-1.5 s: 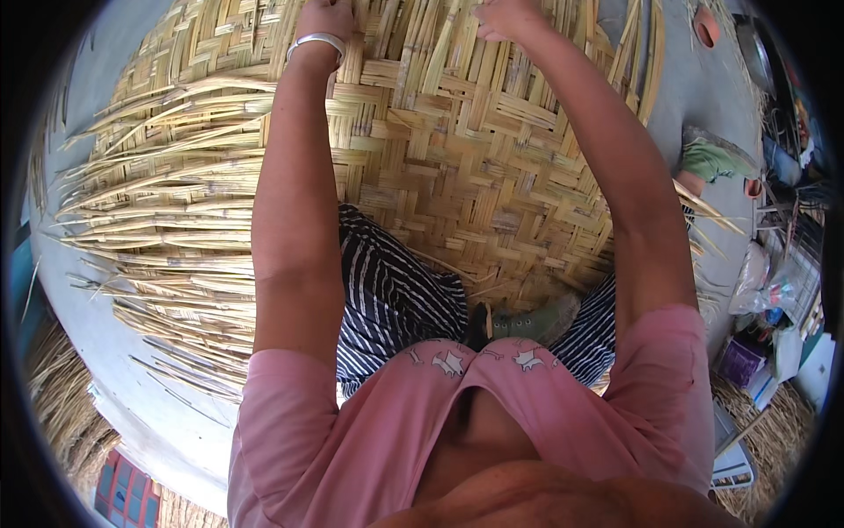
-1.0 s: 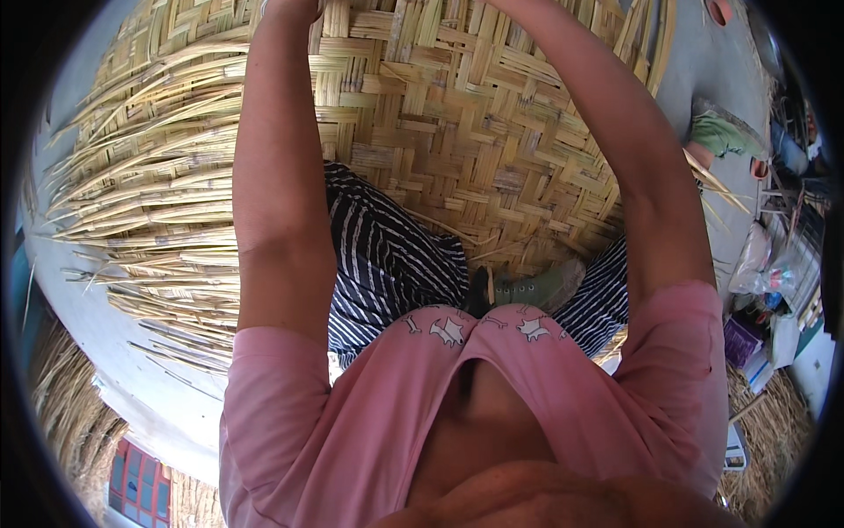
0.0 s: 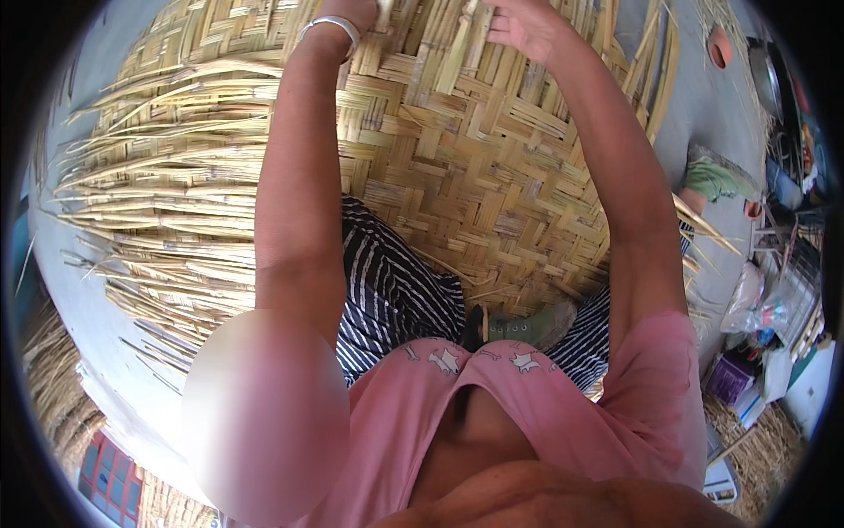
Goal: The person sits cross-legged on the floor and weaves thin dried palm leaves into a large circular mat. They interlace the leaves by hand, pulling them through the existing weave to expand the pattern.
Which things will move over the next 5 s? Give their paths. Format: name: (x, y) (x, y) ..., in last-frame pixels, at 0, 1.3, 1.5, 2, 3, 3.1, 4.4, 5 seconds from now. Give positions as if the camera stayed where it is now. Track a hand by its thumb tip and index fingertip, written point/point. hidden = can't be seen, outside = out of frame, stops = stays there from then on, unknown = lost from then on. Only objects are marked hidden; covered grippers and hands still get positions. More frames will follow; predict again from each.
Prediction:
flat dried weaving strip: (458, 50) (469, 6) (492, 7) (571, 54) (611, 83) (561, 63) (474, 89) (408, 58)
pale dried leaf strip: (384, 16) outside outside outside hidden hidden hidden hidden
left hand: (382, 8)/(382, 9) (395, 2)/outside (392, 2)/outside (357, 14)/(362, 15) (331, 13)/(324, 10) (346, 17)/(335, 11) (359, 34)/(357, 40) (283, 34)/(278, 40)
right hand: outside outside outside (575, 61)/(578, 53) (596, 76)/(594, 69) (642, 113)/(638, 103) (479, 70)/(494, 73) (454, 79)/(434, 54)

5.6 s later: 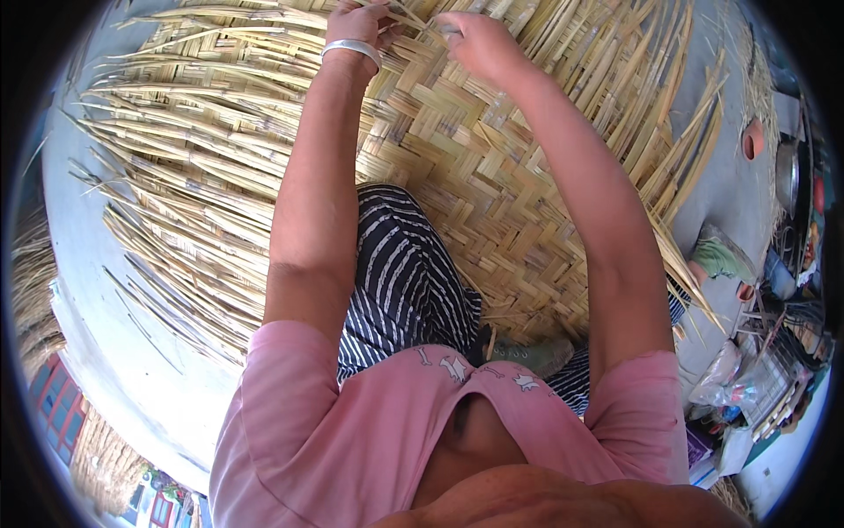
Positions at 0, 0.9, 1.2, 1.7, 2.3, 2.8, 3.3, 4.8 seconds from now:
flat dried weaving strip: (411, 18) hidden hidden hidden hidden hidden hidden (617, 166)
small bunch of pale leaf strips: hidden (450, 11) (485, 13) (485, 9) hidden hidden hidden hidden
left hand: (382, 3)/(385, 1) outside outside (434, 15)/(421, 7) outside outside outside (557, 125)/(566, 109)
right hand: (450, 36)/(443, 27) (440, 31)/(450, 36) (453, 31)/(458, 40) (454, 27)/(455, 39) (432, 35)/(438, 28) (445, 41)/(440, 28) (436, 72)/(428, 53) (658, 195)/(647, 184)

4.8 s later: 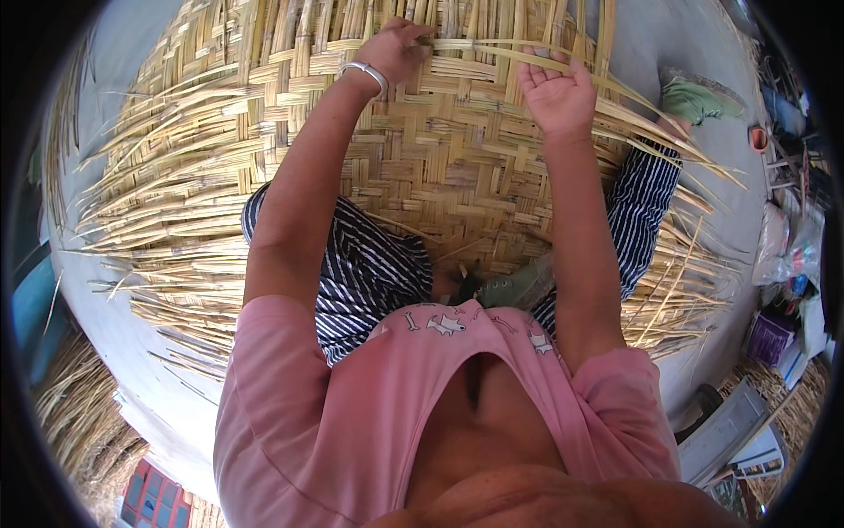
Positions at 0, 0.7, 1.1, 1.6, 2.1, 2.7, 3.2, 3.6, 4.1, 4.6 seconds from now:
flat dried weaving strip: (508, 54) (421, 18) (429, 25) (440, 25) (443, 30) (493, 65) (503, 49) (485, 42) (465, 19) (464, 20)
left hand: (428, 53)/(431, 36) (418, 37)/(404, 35) (418, 33)/(408, 36) (426, 42)/(414, 35) (427, 50)/(430, 40) (423, 49)/(426, 38) (458, 53)/(465, 29) (461, 53)/(454, 48) (457, 43)/(448, 46) (459, 44)/(448, 44)
right hand: (568, 56)/(550, 53) (443, 0)/(449, 3) (445, 1)/(455, 3) outside (452, 4)/(453, 2) (566, 61)/(563, 61) (556, 8)/(554, 6) outside outside/(515, 2) outside

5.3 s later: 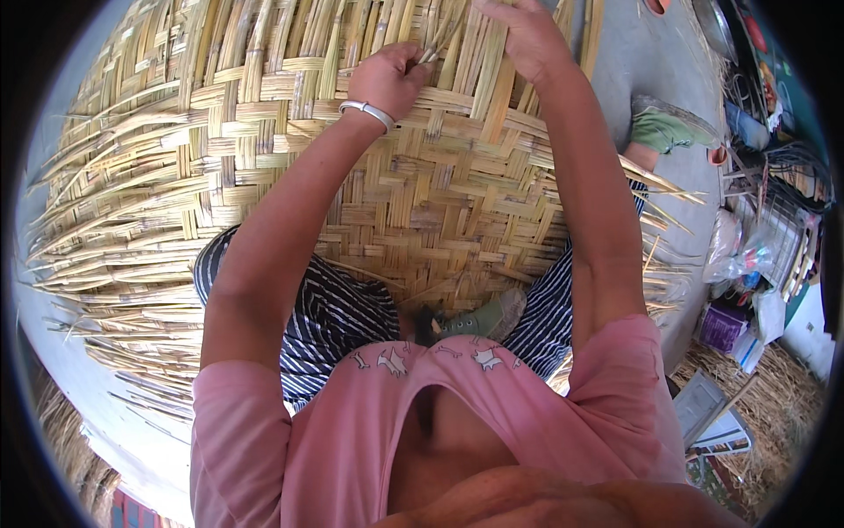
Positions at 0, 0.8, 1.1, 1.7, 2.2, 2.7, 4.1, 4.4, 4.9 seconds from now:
flat dried weaving strip: (442, 40) (448, 38) (448, 66) (503, 82) (494, 93) (541, 102) hidden hidden hidden
narrow dried reed strip: hidden hidden hidden hidden hidden hidden (568, 361) (566, 377) (531, 444)
left hand: (430, 67)/(416, 63) (428, 71)/(424, 60) (429, 76)/(434, 66) (429, 73)/(431, 64) (409, 103)/(428, 78) (412, 99)/(424, 79) (353, 135)/(347, 99) (345, 132)/(336, 96) (340, 130)/(332, 99)
right hand: (481, 4)/outside (492, 8)/(474, 3) (495, 11)/(481, 3) (513, 85)/(518, 75) (503, 93)/(505, 87) (597, 102)/(598, 89) (549, 373)/(552, 372) (559, 372)/(557, 371) (535, 368)/(537, 368)

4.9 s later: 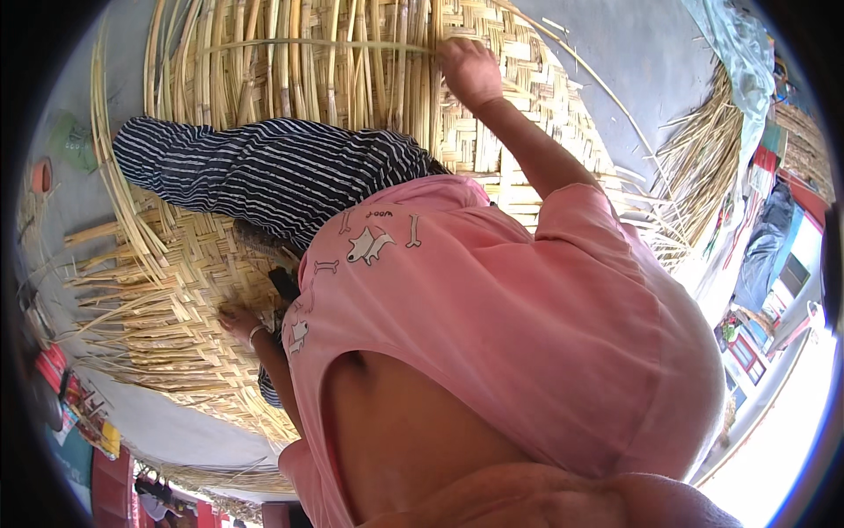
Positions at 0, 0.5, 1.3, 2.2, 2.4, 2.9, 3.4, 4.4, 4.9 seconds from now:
long dried leaf strip: (343, 44) outside outside (240, 384) (224, 358) (239, 353) (225, 317) (210, 309) (209, 308)
left hand: (231, 302)/(220, 308) (250, 281)/(238, 279) (216, 238)/(206, 226) (231, 503)/(223, 500) (248, 479)/(242, 477) (263, 438)/(262, 432) (236, 336)/(227, 340) (227, 350)/(216, 346) (225, 352)/(221, 344)
right hand: (434, 50)/(441, 42) outside outside (291, 324)/(264, 316) (273, 281)/(267, 275) (211, 209)/(208, 197) (216, 305)/(210, 298) (207, 338)/(206, 333) (198, 335)/(206, 331)

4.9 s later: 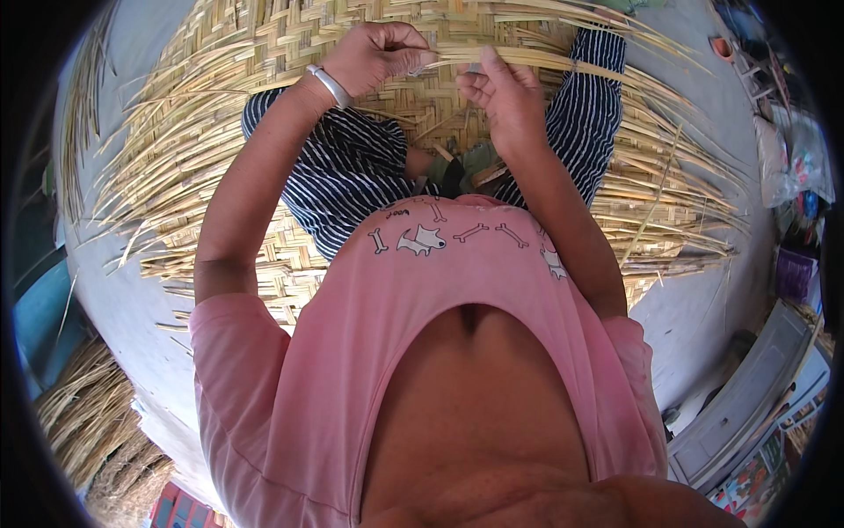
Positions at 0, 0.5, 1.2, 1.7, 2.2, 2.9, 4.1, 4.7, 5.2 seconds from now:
long dried leaf strip: (462, 55) (470, 56) (479, 35) (465, 45) (368, 69) (407, 62) (394, 102) (404, 113) (405, 99)
left hand: (425, 59)/(428, 56) (442, 61)/(444, 63) (444, 46)/(444, 47) (446, 49)/(444, 40) (495, 86)/(503, 72) (366, 55)/(368, 65) (385, 92)/(387, 98) (389, 97)/(391, 102) (326, 78)/(340, 81)
right hand: (489, 50)/(474, 55) (493, 49)/(483, 44) (503, 37)/(489, 30) (484, 46)/(472, 35) (437, 98)/(443, 63) (468, 66)/(441, 67) (437, 122)/(444, 120) (421, 125)/(424, 132) (459, 122)/(469, 131)

